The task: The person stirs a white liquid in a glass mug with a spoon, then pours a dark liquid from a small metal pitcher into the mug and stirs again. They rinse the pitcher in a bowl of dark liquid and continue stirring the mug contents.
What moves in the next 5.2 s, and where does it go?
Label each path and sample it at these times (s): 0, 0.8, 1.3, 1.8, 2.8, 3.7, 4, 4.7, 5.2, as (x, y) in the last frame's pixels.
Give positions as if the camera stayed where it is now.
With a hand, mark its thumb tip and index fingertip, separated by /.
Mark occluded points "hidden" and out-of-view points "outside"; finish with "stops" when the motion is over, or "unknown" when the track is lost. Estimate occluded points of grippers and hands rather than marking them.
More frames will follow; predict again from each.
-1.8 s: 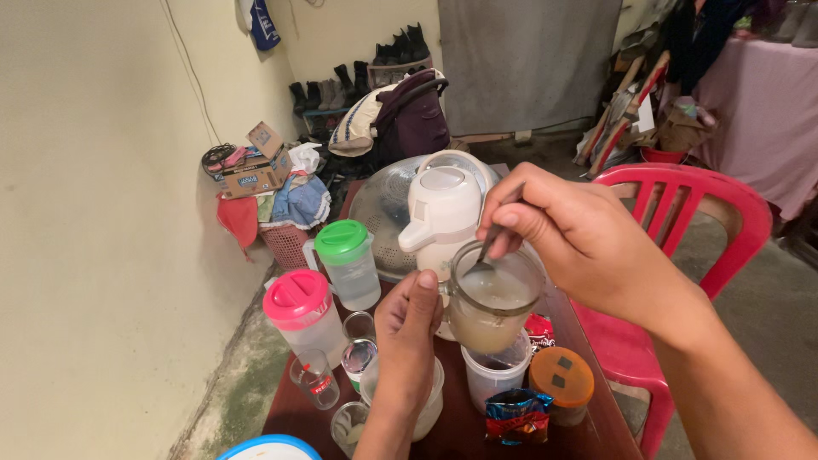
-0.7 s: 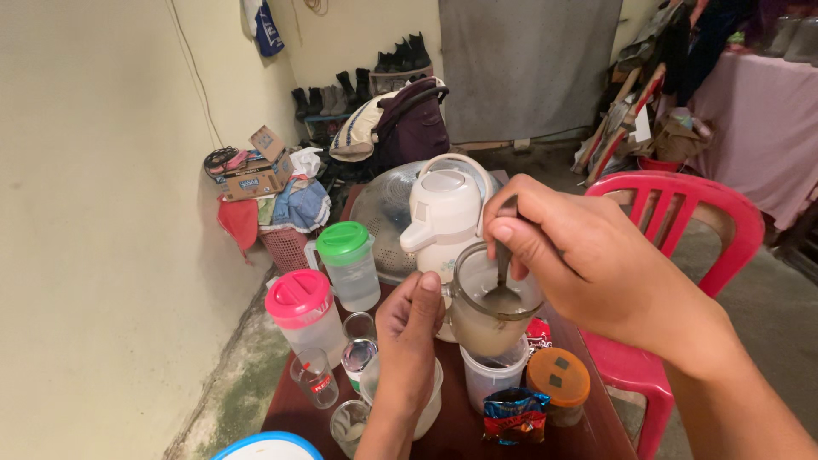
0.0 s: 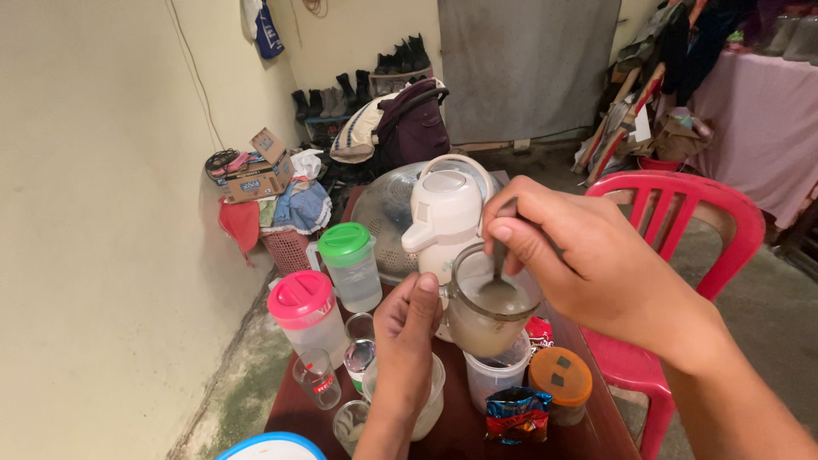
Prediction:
metal spoon: (501, 252) (516, 249) (501, 241) (500, 251) (488, 249) (487, 240) (504, 241) (496, 243) (519, 254)
right hand: (496, 225)/(495, 232) (511, 221)/(512, 228) (512, 224)/(502, 229) (507, 224)/(499, 235) (504, 237)/(489, 247) (502, 218)/(486, 231) (505, 212)/(499, 223) (514, 223)/(497, 234) (532, 222)/(518, 237)

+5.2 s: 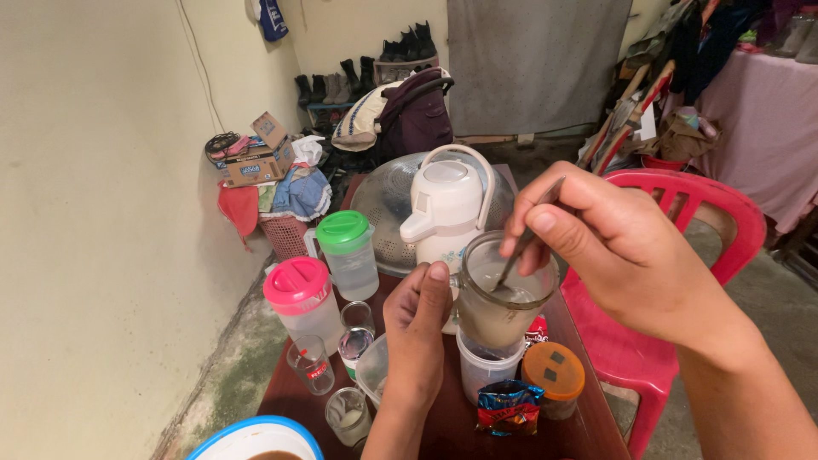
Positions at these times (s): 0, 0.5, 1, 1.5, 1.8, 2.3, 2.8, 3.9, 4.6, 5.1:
metal spoon: (520, 247) (530, 231) (515, 233) (540, 238) (527, 232) (539, 244) (521, 230) (530, 223) (501, 240) (550, 256)
left hand: (434, 267)/(445, 304) (445, 268)/(448, 310) (441, 265)/(446, 305) (436, 266)/(445, 305) (438, 266)/(447, 305) (437, 268)/(445, 306) (449, 270)/(451, 312) (441, 273)/(447, 313) (445, 274)/(449, 316) (420, 279)/(446, 297)
right hand: (535, 214)/(520, 229) (538, 207)/(524, 218) (534, 217)/(513, 229) (552, 204)/(537, 218) (547, 214)/(525, 226) (555, 210)/(538, 226) (528, 207)/(512, 217) (540, 191)/(530, 201) (511, 220)/(498, 230) (594, 222)/(577, 228)

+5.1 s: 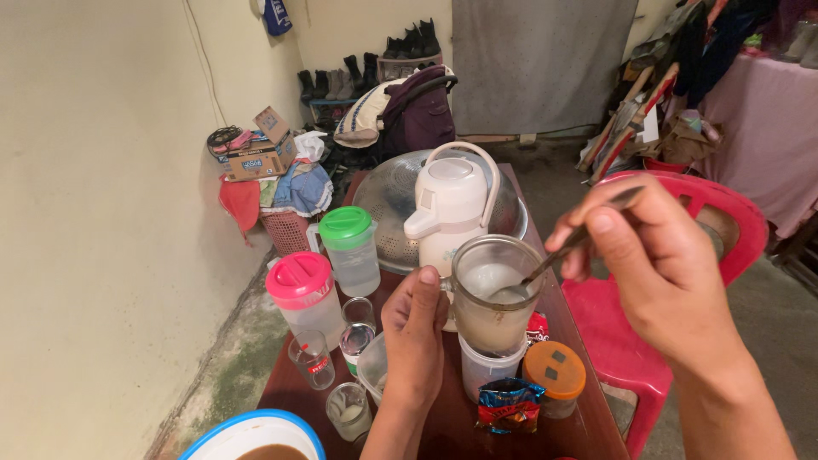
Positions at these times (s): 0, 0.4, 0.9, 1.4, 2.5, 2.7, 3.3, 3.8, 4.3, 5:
large clear glass mug: (495, 294) (488, 296) (479, 301) (454, 325) (425, 377) (413, 377) (373, 382) (363, 388) (377, 398) (390, 389)
metal spoon: (560, 248) (616, 219) (623, 245) (590, 355) outside outside outside stops
left hand: (425, 273)/(449, 292) (417, 277)/(432, 307) (408, 283)/(423, 313) (382, 314)/(392, 349) (359, 369)/(367, 391) (346, 372)/(354, 394) (298, 388)/(311, 410) (288, 393)/(306, 405) (305, 397)/(316, 424) (318, 384)/(333, 410)
right hand: (601, 217)/(584, 223) (714, 200)/(688, 212) (721, 232)/(696, 240) (652, 311)/(641, 312) outside outside (504, 459)/(499, 447) outside outside outside

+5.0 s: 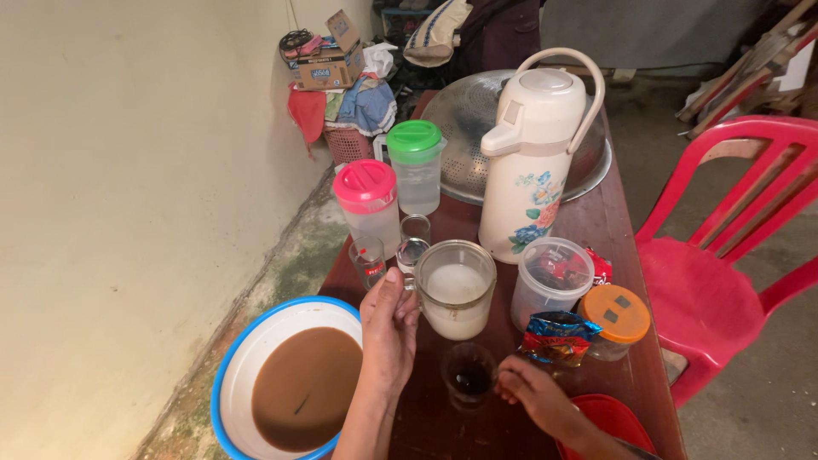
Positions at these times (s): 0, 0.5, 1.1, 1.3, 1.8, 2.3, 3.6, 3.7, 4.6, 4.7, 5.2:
large clear glass mug: (455, 289) (489, 232) (516, 227) (532, 232) (534, 258) (513, 290) (537, 293) (538, 293) (542, 289) (542, 289) (533, 281)
small glass coffee mug: (469, 376) (585, 266) (661, 178) (662, 170) (627, 195) (599, 229) (629, 215) (635, 213) (642, 207) (643, 206) (635, 205)
left hand: (391, 273)/(401, 298) (410, 209)/(422, 235) (438, 194)/(444, 229) (455, 198)/(454, 236) (463, 224)/(465, 259) (450, 255)/(451, 289) (471, 255)/(475, 290) (471, 254)/(473, 289) (473, 252)/(473, 284) (473, 251)/(472, 284) (461, 246)/(460, 279)
right hand: (504, 374)/(500, 384) (655, 253)/(637, 263) (763, 148)/(730, 173) (765, 138)/(739, 167) (716, 170)/(695, 193) (670, 213)/(660, 229) (646, 213)/(665, 206) (652, 210)/(665, 201) (651, 210)/(668, 195) (647, 210)/(665, 194) (683, 184)/(686, 206)

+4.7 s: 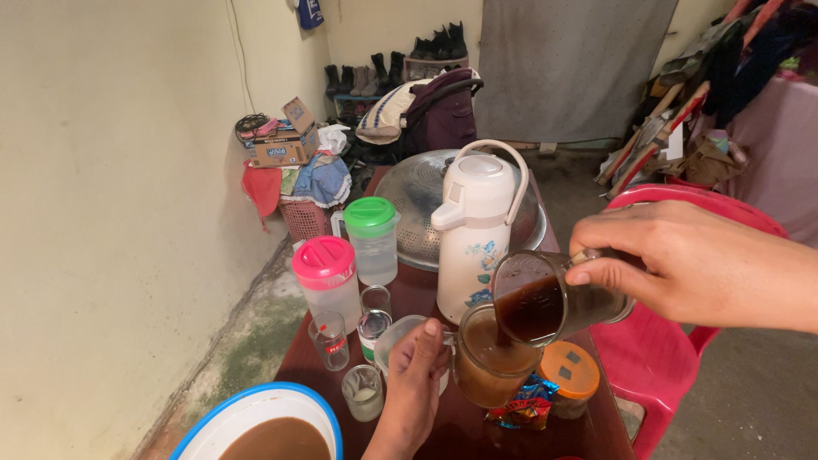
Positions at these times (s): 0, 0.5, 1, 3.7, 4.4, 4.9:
large clear glass mug: (496, 356) (487, 350) (451, 338) (474, 347) (471, 342) (472, 339)
metal spoon: hidden hidden hidden outside (567, 272) (508, 300)
small glass coffee mug: (560, 296) (558, 289) (523, 355) (461, 452) stops
left hand: (429, 324)/(430, 357) (417, 319)/(419, 353) (387, 312)/(393, 341) (411, 321)/(417, 353) (412, 317)/(413, 348) (413, 312)/(414, 343)
right hand: (572, 285)/(584, 269) (598, 258)/(604, 276) (572, 332)/(565, 351) outside (645, 243)/(632, 248) (528, 278)/(521, 284)

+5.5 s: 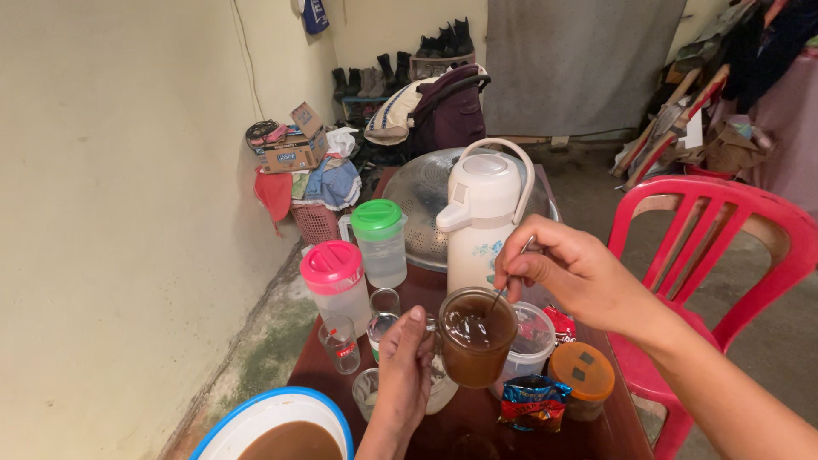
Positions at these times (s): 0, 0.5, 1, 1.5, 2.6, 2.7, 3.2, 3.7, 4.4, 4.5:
metal spoon: (505, 284) (488, 282) (507, 288) (470, 297) (470, 285) (479, 284) (462, 314) (495, 290) (473, 292) (483, 298)
right hand: (516, 262)/(511, 269) (490, 277)/(485, 284) (514, 266)/(507, 273) (478, 281)/(473, 287) (477, 265)/(473, 270) (487, 260)/(481, 264) (480, 295)/(472, 298) (503, 267)/(497, 273) (480, 279)/(474, 286) (488, 279)/(482, 285)

